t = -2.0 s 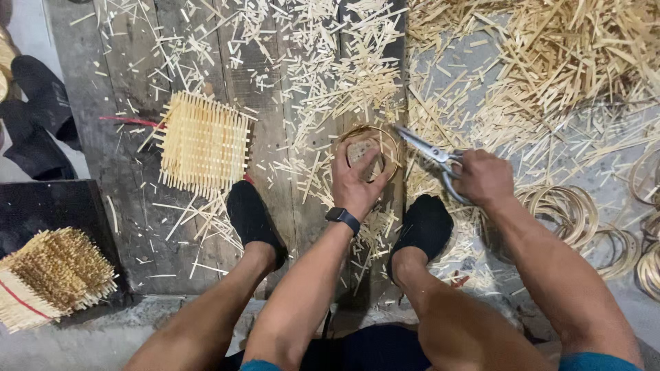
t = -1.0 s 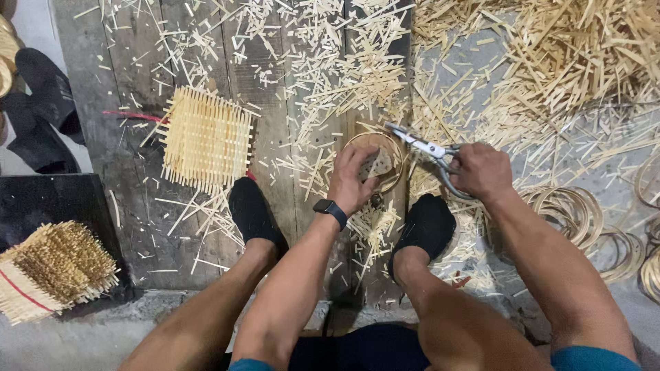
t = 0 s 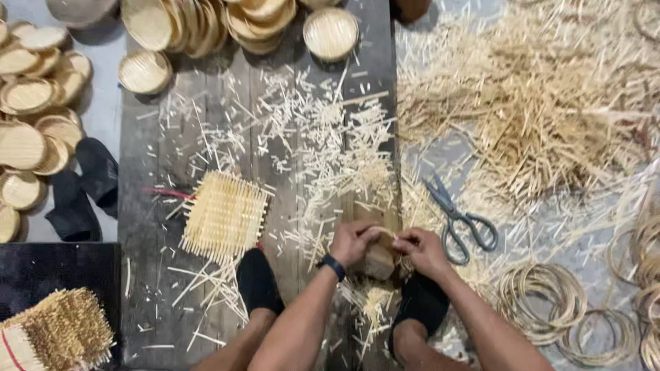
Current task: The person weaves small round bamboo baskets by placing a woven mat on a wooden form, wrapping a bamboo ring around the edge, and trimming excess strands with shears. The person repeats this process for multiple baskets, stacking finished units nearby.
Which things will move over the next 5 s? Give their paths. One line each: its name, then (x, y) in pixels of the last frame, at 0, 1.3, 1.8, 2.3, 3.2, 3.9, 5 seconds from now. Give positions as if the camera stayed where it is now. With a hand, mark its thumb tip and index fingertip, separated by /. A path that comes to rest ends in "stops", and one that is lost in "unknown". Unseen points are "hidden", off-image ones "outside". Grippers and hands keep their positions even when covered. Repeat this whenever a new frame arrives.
round wooden form with block base: (378, 260) (373, 236) (378, 234) (391, 254) (379, 243) (395, 240) (352, 221)
small round bamboo basket: (379, 245) (373, 237) (374, 230) (391, 244) (378, 235) (326, 189) hidden
woven bamboo mat: (226, 216) (226, 216) (226, 216) (226, 216) (226, 216) (226, 216) (209, 203)
left hand: (378, 232)/(377, 225) (361, 256)/(365, 252) (361, 246)/(362, 243) (378, 243)/(386, 229) (365, 218)/(369, 227) (299, 177)/(305, 177) (258, 226)/(214, 208)
right hand: (395, 243)/(397, 241) (397, 247)/(398, 252) (398, 249)/(396, 254) (399, 239)/(398, 231) (372, 259)/(386, 254) (397, 247)/(400, 239) (386, 243)/(383, 247)

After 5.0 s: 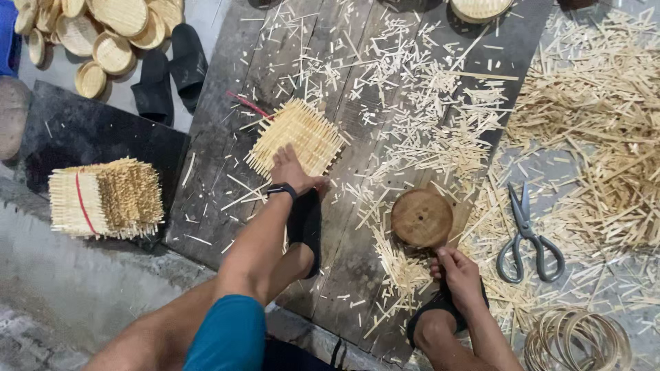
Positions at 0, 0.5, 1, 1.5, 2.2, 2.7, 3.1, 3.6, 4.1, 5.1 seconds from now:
woven bamboo mat: (296, 142) (381, 161) (432, 223) (444, 226) (444, 232) stops
thin bamboo ring: hidden hidden hidden hidden hidden hidden (608, 292) (500, 306) (457, 235) (431, 230)
left hand: (321, 181)/(287, 147) (373, 207)/(391, 188) (396, 221)/(383, 201) (396, 221)/(393, 212) (390, 200)/(374, 179) (502, 199)/(500, 187) (563, 222)/(566, 213) (487, 168)/(475, 220) (426, 181)/(432, 198) (402, 218)/(392, 205)
right hand: (441, 252)/(435, 254) (470, 240)/(451, 237) (452, 240)/(460, 242) (483, 255)/(495, 249) outside/(655, 359) outside (658, 323)/outside (498, 218)/(510, 230) (530, 224)/(498, 227) (464, 236)/(488, 233)

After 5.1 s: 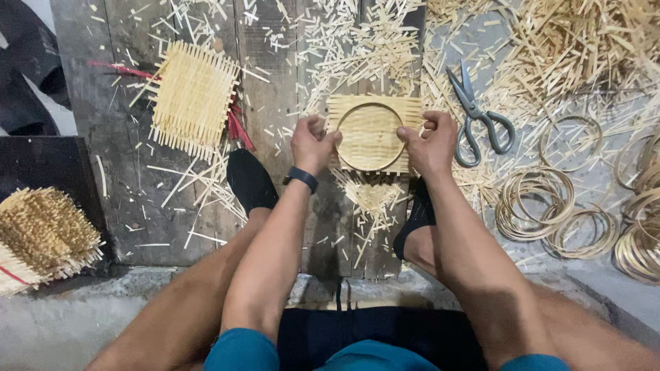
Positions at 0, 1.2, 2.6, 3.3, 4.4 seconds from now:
left hand: (337, 134)/(323, 124) (336, 130)/(329, 124) (369, 99)/(369, 99) (361, 103)/(345, 87) (360, 174)/(369, 166)
right hand: (405, 129)/(428, 116) (401, 131)/(406, 125) (362, 167)/(362, 178) (373, 91)/(374, 93) (474, 164)/(491, 144)

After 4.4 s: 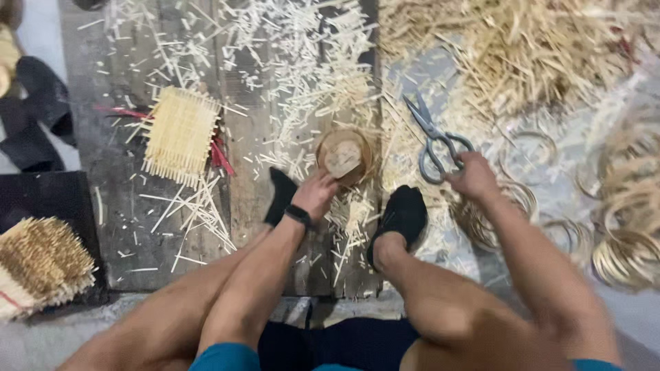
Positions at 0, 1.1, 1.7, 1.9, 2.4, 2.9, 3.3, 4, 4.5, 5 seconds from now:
large metal shears: (438, 142) (402, 147) (399, 142) (399, 147) (400, 149) (396, 146) (397, 145) (389, 141) (442, 130) (440, 126)
round wooden form with block base: (344, 156) (352, 135) (350, 138) (346, 139) (350, 142) (342, 134) (342, 135) (349, 136) (356, 144) (356, 144)
woven bamboo mat: (344, 155) (351, 142) (351, 145) (344, 148) (349, 150) (341, 143) (341, 144) (347, 144) (350, 153) (360, 153)
thin bamboo ring: (344, 155) (352, 147) (351, 149) (344, 152) (349, 154) (340, 148) (340, 150) (346, 150) (349, 158) (359, 157)
left hand: (332, 190)/(338, 181) (360, 168)/(345, 128) (357, 173)/(358, 138) (347, 168)/(343, 132) (342, 172)/(354, 143) (357, 167)/(343, 133) (358, 166)/(348, 137) (349, 168)/(352, 135) (335, 138)/(323, 123) (354, 142)/(354, 137)
right hand: (442, 176)/(455, 156) (421, 156)/(429, 148) (408, 161)/(428, 144) (412, 156)/(424, 148) (417, 159)/(426, 151) (407, 157)/(424, 148) (405, 162)/(426, 148) (404, 158)/(416, 142) (435, 156)/(465, 138) (375, 158)/(380, 159)

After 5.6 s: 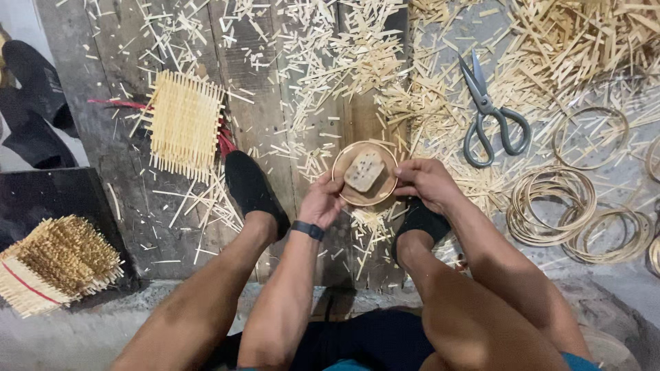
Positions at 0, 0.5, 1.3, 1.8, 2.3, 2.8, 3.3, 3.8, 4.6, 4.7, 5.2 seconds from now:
round wooden form with block base: (365, 172) (363, 173) (362, 177) (390, 176) (360, 148) (356, 143) (356, 143) (356, 143) (356, 143) (356, 143) hidden
woven bamboo mat: (365, 173) (363, 170) (362, 148) hidden hidden hidden hidden hidden hidden hidden hidden
thin bamboo ring: (365, 173) (363, 170) (362, 148) hidden hidden hidden hidden hidden hidden hidden hidden
woven bamboo mat: (186, 125) (186, 125) (186, 125) (186, 125) (186, 125) (176, 120) (196, 127) (201, 125) (181, 119) (154, 113) (364, 148)
left hand: (338, 177)/(344, 163) (346, 185)/(349, 179) (340, 128)/(350, 128) (279, 52)/(289, 41) (297, 116)/(284, 108) (199, 134)/(187, 124) (212, 149)/(201, 137) (215, 163)/(204, 169) (162, 140)/(159, 147) (133, 130)/(131, 134) (336, 145)/(327, 135)
right hand: (397, 170)/(395, 171) (387, 185)/(392, 190) (384, 181)/(384, 166) (416, 175)/(403, 161) (389, 157)/(387, 161) (405, 166)/(398, 171) (403, 164)/(396, 168) (405, 161)/(399, 164) (405, 162)/(397, 165) (406, 160)/(399, 164) (393, 151)/(399, 144)

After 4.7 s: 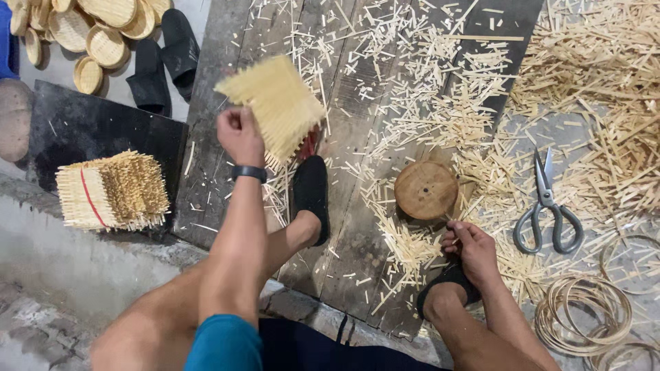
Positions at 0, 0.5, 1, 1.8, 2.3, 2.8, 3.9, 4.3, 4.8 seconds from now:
woven bamboo mat: (272, 105) (435, 197) (436, 196) stops
thin bamboo ring: (631, 263) (631, 263) (631, 263) (633, 278) (548, 333) (487, 301) (440, 193) (437, 193) (433, 191)
left hand: (248, 111)/(243, 114) (399, 188)/(394, 177) (394, 193)/(387, 175) (476, 217)/(483, 201) (527, 249)/(532, 262) (458, 183)/(472, 238) (415, 170)/(411, 172) (409, 183)/(406, 177) (407, 182)/(402, 175)
right hand: (459, 224)/(450, 225) (453, 210)/(461, 207) (450, 214)/(461, 209) (654, 270)/(649, 267) (549, 299)/(564, 287) (459, 253)/(473, 239) (477, 203)/(483, 202) (471, 199)/(477, 195) (467, 197)/(475, 196)

